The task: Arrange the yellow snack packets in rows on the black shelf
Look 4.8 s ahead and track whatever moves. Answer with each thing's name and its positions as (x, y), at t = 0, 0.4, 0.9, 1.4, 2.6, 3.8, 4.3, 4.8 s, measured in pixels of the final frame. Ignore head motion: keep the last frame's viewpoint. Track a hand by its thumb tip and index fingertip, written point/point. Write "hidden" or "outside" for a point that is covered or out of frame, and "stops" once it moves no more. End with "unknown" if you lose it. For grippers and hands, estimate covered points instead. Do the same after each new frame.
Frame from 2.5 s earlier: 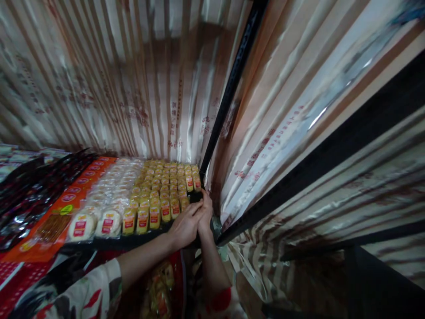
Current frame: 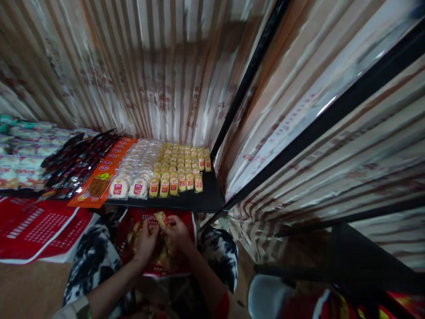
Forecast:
yellow snack packet: (161, 220) (183, 198) (209, 170) (206, 167) (204, 167) stops
left hand: (157, 225)/(156, 219) (178, 199)/(180, 193) (207, 168)/(207, 162) (204, 163)/(207, 160) (204, 161)/(205, 161) (156, 232)/(158, 231) (161, 229)/(164, 227) (151, 219)/(150, 216)
right hand: (164, 227)/(165, 220) (186, 207)/(188, 197) (209, 176)/(213, 170) unknown

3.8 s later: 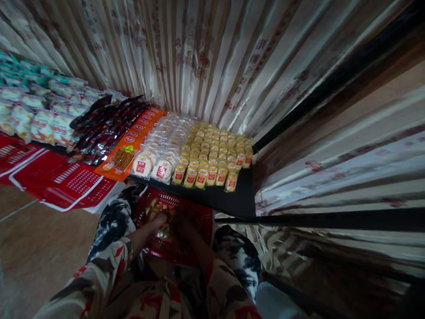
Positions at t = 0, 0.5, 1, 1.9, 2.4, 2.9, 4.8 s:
yellow snack packet: hidden hidden (174, 210) (236, 176) (255, 169) (243, 169) (240, 166)
left hand: (173, 218)/(175, 216) (178, 216)/(181, 215) (170, 207)/(169, 202) (233, 174)/(233, 163) (257, 164)/(256, 159) (244, 163)/(246, 160) unknown

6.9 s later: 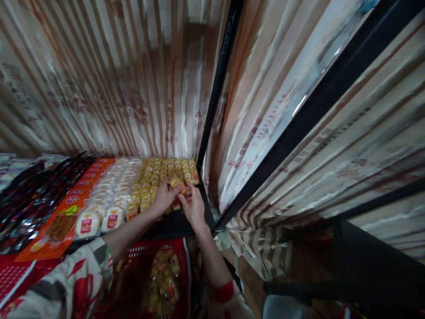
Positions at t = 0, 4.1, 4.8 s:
yellow snack packet: (179, 185) (189, 186) (189, 186)
yellow snack packet: hidden (155, 264) (168, 252)
left hand: (179, 187)/(176, 183) (148, 267)/(149, 256) (163, 254)/(161, 242)
right hand: (182, 196)/(187, 184) (158, 268)/(157, 263) (168, 275)/(169, 260)

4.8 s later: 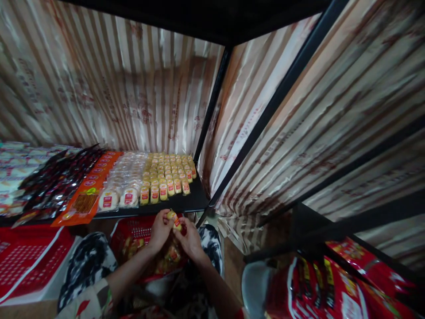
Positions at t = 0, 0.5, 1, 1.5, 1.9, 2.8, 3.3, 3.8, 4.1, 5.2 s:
yellow snack packet: (175, 220) (192, 191) (194, 179) (191, 177) stops
yellow snack packet: hidden hidden hidden hidden hidden hidden hidden hidden (156, 228) (176, 207)
left hand: (173, 218)/(170, 212) (187, 194)/(186, 186) (197, 189)/(200, 185) (195, 189)/(196, 185) (191, 198)/(195, 195) (153, 243)/(159, 244) (156, 242)/(161, 241) (155, 237)/(157, 231) (155, 229)/(154, 228) (170, 206)/(173, 209)
right hand: (177, 231)/(178, 222) (193, 197)/(195, 191) (197, 186)/(196, 181) (196, 186)/(194, 182) (196, 185)/(195, 182) (155, 236)/(152, 240) unknown

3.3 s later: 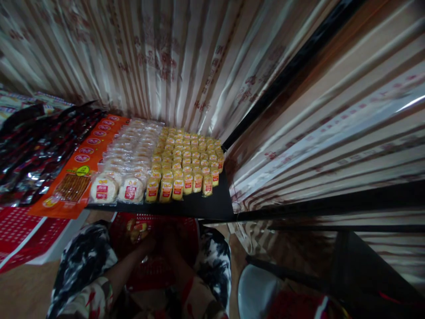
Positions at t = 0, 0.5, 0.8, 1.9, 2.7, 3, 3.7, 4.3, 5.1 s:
yellow snack packet: hidden hidden (162, 242) (198, 232) (215, 217) (223, 212) (234, 181) (232, 174) (231, 175)
left hand: (161, 239)/(167, 238) (160, 239)/(164, 231) (162, 238)/(160, 233) (187, 223)/(190, 227) (208, 211)/(204, 209) (209, 212)/(207, 210) (230, 175)/(230, 170) (230, 170)/(230, 169) (229, 174)/(230, 174)

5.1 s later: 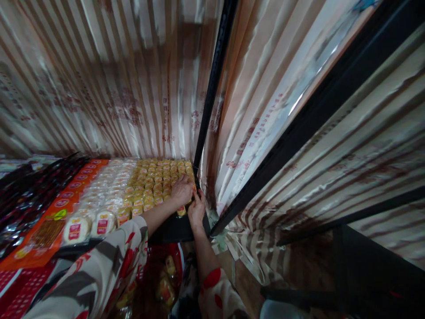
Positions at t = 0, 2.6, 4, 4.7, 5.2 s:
yellow snack packet: hidden hidden (163, 252) (170, 226) (169, 216)
left hand: (192, 188)/(194, 189) (134, 287)/(140, 280) (155, 254)/(155, 249) (160, 241)/(166, 232) (162, 233)/(169, 222)
right hand: (195, 202)/(193, 190) (140, 275)/(133, 273) (168, 257)/(176, 234) (174, 230)/(177, 217) (173, 221)/(173, 212)

